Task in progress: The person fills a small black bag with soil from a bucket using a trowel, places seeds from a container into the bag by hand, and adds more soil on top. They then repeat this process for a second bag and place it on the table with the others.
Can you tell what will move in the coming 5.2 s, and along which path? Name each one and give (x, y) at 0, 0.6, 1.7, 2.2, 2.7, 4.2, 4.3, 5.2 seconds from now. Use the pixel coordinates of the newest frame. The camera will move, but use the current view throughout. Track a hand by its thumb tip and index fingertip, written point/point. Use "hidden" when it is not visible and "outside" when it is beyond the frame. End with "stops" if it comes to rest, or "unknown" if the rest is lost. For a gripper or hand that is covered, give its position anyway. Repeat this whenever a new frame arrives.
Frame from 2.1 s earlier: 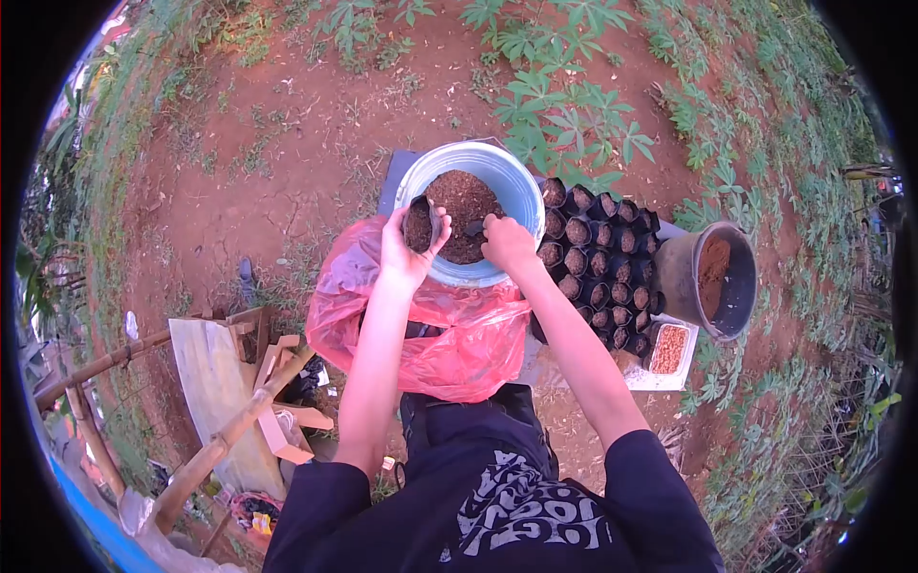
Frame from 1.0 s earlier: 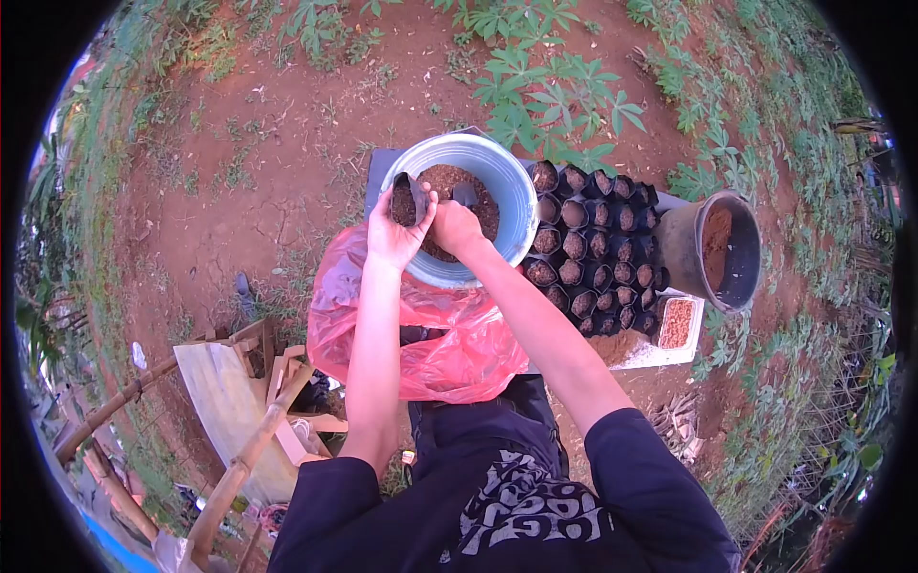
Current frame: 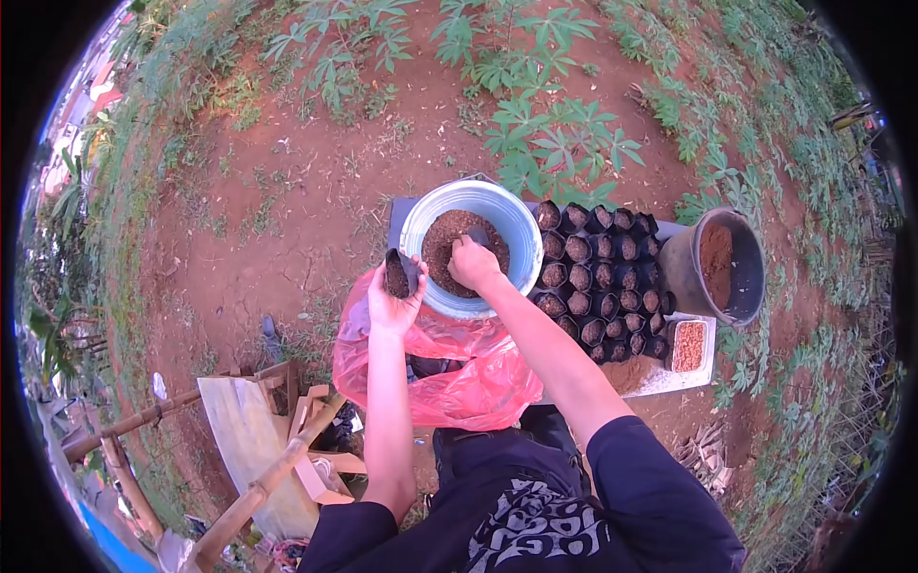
small trowel with wooden handle: (476, 238) (481, 254) (481, 254) (477, 242) (482, 232) (492, 247) stops
small black soil bag: (400, 274) (509, 298) (545, 357) (419, 262) (429, 250) stops
left hand: (383, 263)/(401, 253) (497, 280)/(520, 271) (531, 344)/(554, 334) (402, 245)/(424, 242) (412, 235)/(431, 229) (408, 237)/(425, 228) (410, 236)/(428, 229) (401, 233)/(435, 229)
right hand: (453, 261)/(460, 249) (590, 321)/(587, 313) (642, 359)/(639, 348) (468, 280)/(486, 252) (482, 240)/(490, 240) (487, 252)/(495, 248) (487, 251)/(496, 246) (491, 258)/(500, 240)

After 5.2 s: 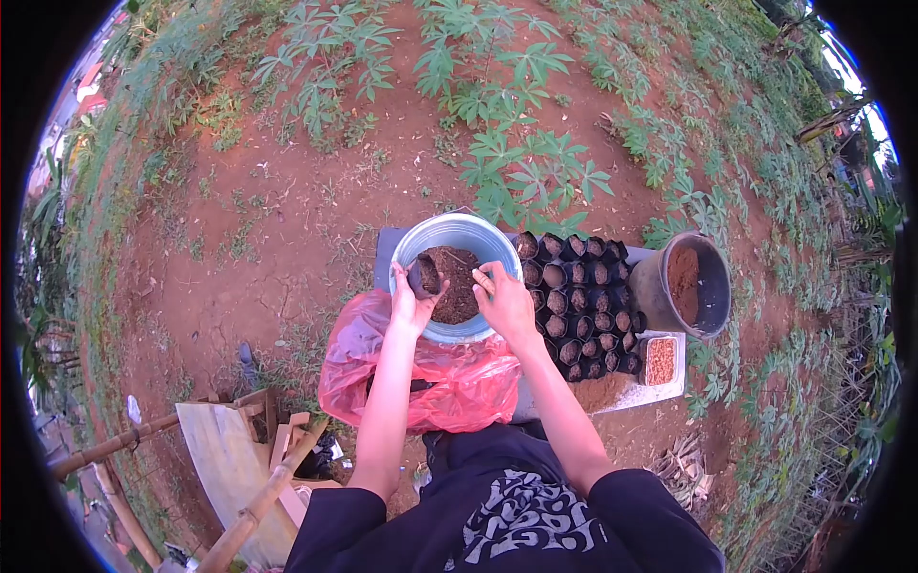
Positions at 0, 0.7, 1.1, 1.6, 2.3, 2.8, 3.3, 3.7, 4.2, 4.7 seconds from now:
small trowel with wooden handle: (478, 276) (477, 291) stops
small black soil bag: (423, 276) (439, 290) (452, 293) (576, 347) (673, 382) (618, 393) (530, 375) (522, 359) (525, 358) (533, 373)
left hand: (392, 264)/(424, 260) (422, 275)/(440, 269) (436, 277)/(452, 275) (545, 322)/(561, 323) (602, 371)/(603, 387) (555, 377)/(552, 376) (501, 362)/(491, 349) (523, 360)/(508, 362) (520, 357)/(507, 349) (523, 368)/(513, 373)
right hand: (479, 287)/(488, 270) (473, 323)/(486, 283) (493, 322)/(502, 299) (590, 358)/(588, 364) (670, 384)/(664, 391) (619, 394)/(615, 397) (533, 373)/(531, 384) (531, 365)/(527, 371) (541, 358)/(546, 364) (544, 371)/(547, 374)

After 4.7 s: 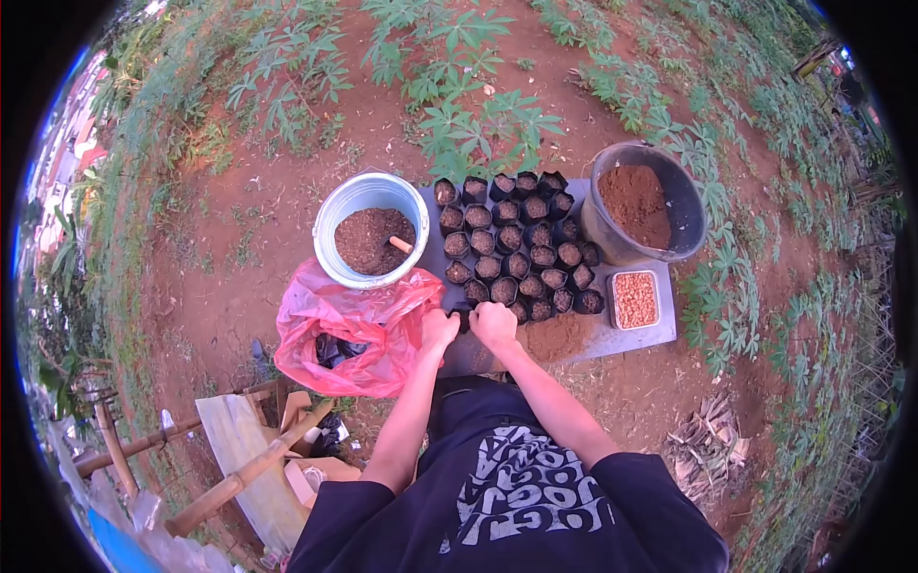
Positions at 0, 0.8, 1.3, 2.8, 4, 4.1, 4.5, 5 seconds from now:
left hand: (457, 313)/(451, 321) (451, 284)/(441, 282) (461, 277)/(455, 280) (448, 291)/(442, 270) (481, 298)/(468, 295) (474, 303)/(461, 295) (453, 322)/(447, 315) (453, 324)/(443, 312)
right hand: (473, 313)/(479, 316) (484, 309)/(491, 303) (489, 299)/(496, 292) (513, 296)/(523, 290) (504, 295)/(507, 287) (514, 298)/(518, 291) (488, 325)/(484, 340) (502, 322)/(496, 334)

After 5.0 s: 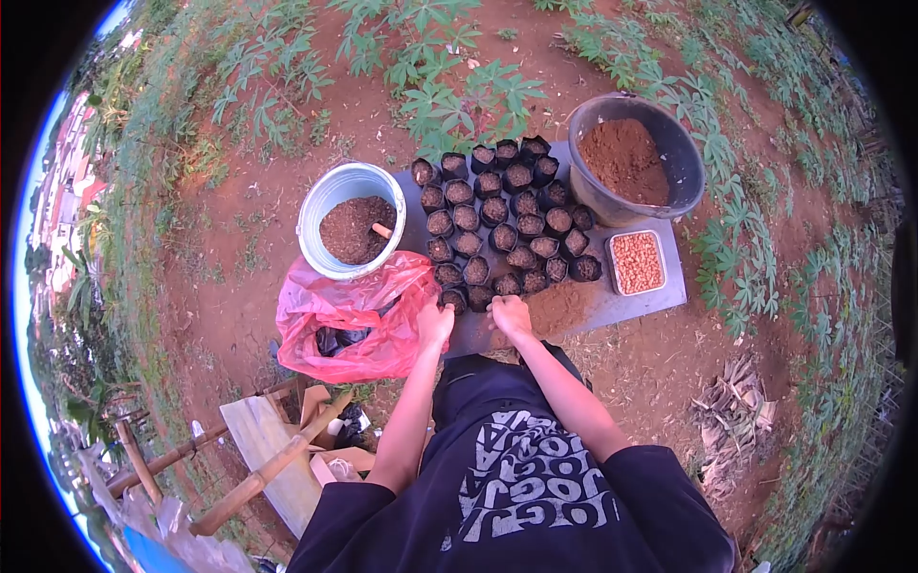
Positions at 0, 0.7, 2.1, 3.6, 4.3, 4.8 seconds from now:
small black soil bag: (584, 268) (599, 254) (576, 250) (589, 280) (540, 257) (540, 244)
small black soil bag: (522, 258) (525, 256) hidden (557, 305) (436, 239) (412, 175)
left hand: (445, 304)/(435, 293) (536, 258)/(527, 258) (521, 251)/(509, 253) (558, 313)/(549, 308) (432, 241)/(427, 238) (421, 184)/(420, 180)
right hand: (493, 298)/(490, 310) (593, 248)/(597, 247) (572, 250)/(572, 243) (601, 278)/(597, 286) (556, 258)/(554, 270) (552, 246)/(547, 260)

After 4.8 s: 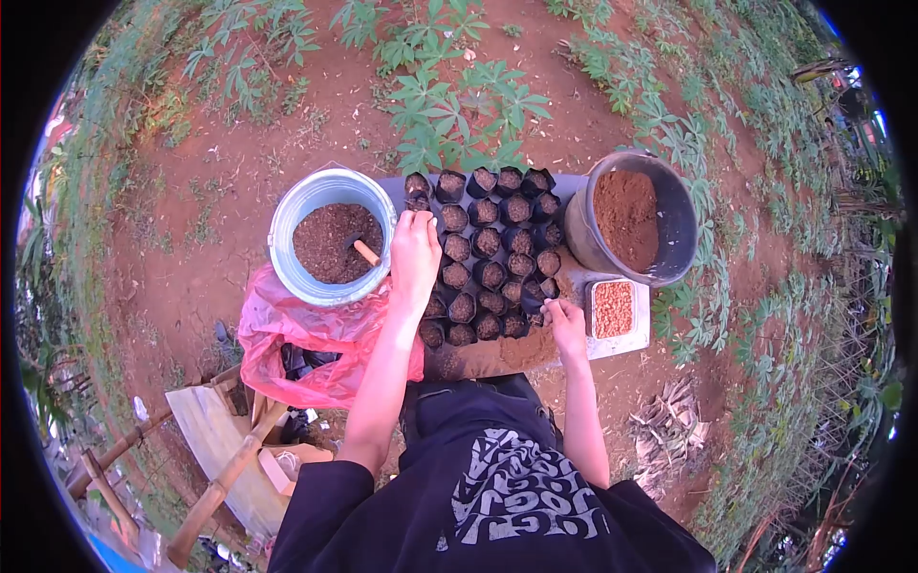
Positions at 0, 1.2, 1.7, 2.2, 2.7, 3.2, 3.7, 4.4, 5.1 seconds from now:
small black soil bag: (535, 295) (527, 288) (522, 294) (581, 292) (570, 312) (575, 330) (581, 338) stops
small black soil bag: (417, 206) hidden (392, 199) stops
small black soil bag: (514, 325) (514, 325) (514, 325) (514, 325) (529, 310) (557, 309) (567, 309) stops
small black soil bag: (549, 288) (549, 288) (549, 288) (549, 288) (549, 288) (549, 288) (551, 291) (570, 280) (577, 282)
left hand: (429, 222)/(428, 216) (401, 185)/(399, 187) (448, 262)/(441, 244) (537, 336)/(536, 321) (544, 330)/(541, 322) (568, 329)/(569, 321) (554, 307)/(543, 288) (567, 297)/(554, 276) (567, 284)/(544, 254)
right hand: (548, 301)/(540, 312) (543, 295)/(535, 307) (537, 302)/(530, 313) (593, 301)/(585, 308) (582, 327)/(574, 335) (592, 343)/(584, 350) (599, 347)/(590, 354) (596, 361)/(587, 366) (598, 367)/(588, 371)

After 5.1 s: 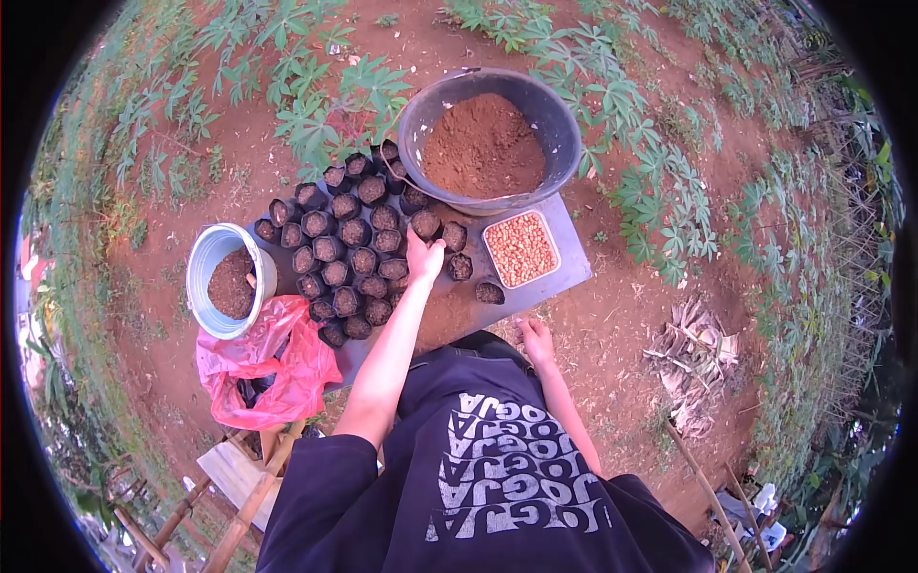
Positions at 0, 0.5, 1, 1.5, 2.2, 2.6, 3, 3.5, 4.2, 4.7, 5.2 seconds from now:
left hand: (443, 242)/(413, 221) (432, 216)/(402, 201) (399, 185)/(378, 171) (386, 171)/(380, 174) (401, 160)/(399, 163) (375, 146)/(369, 140) (372, 154)/(367, 153) (370, 157)/(370, 152) (386, 143)/(391, 140) (348, 167)/(343, 166) (366, 180)/(363, 173)
right hand: (519, 318)/(513, 325) (522, 320)/(516, 327) (527, 332)/(522, 340) (508, 347)/(506, 356) (501, 354)/(498, 364) (500, 354)/(497, 363) (478, 321)/(473, 327) (386, 163)/(387, 179) (398, 149)/(388, 157) (379, 183)/(391, 174) (389, 178)/(393, 180)

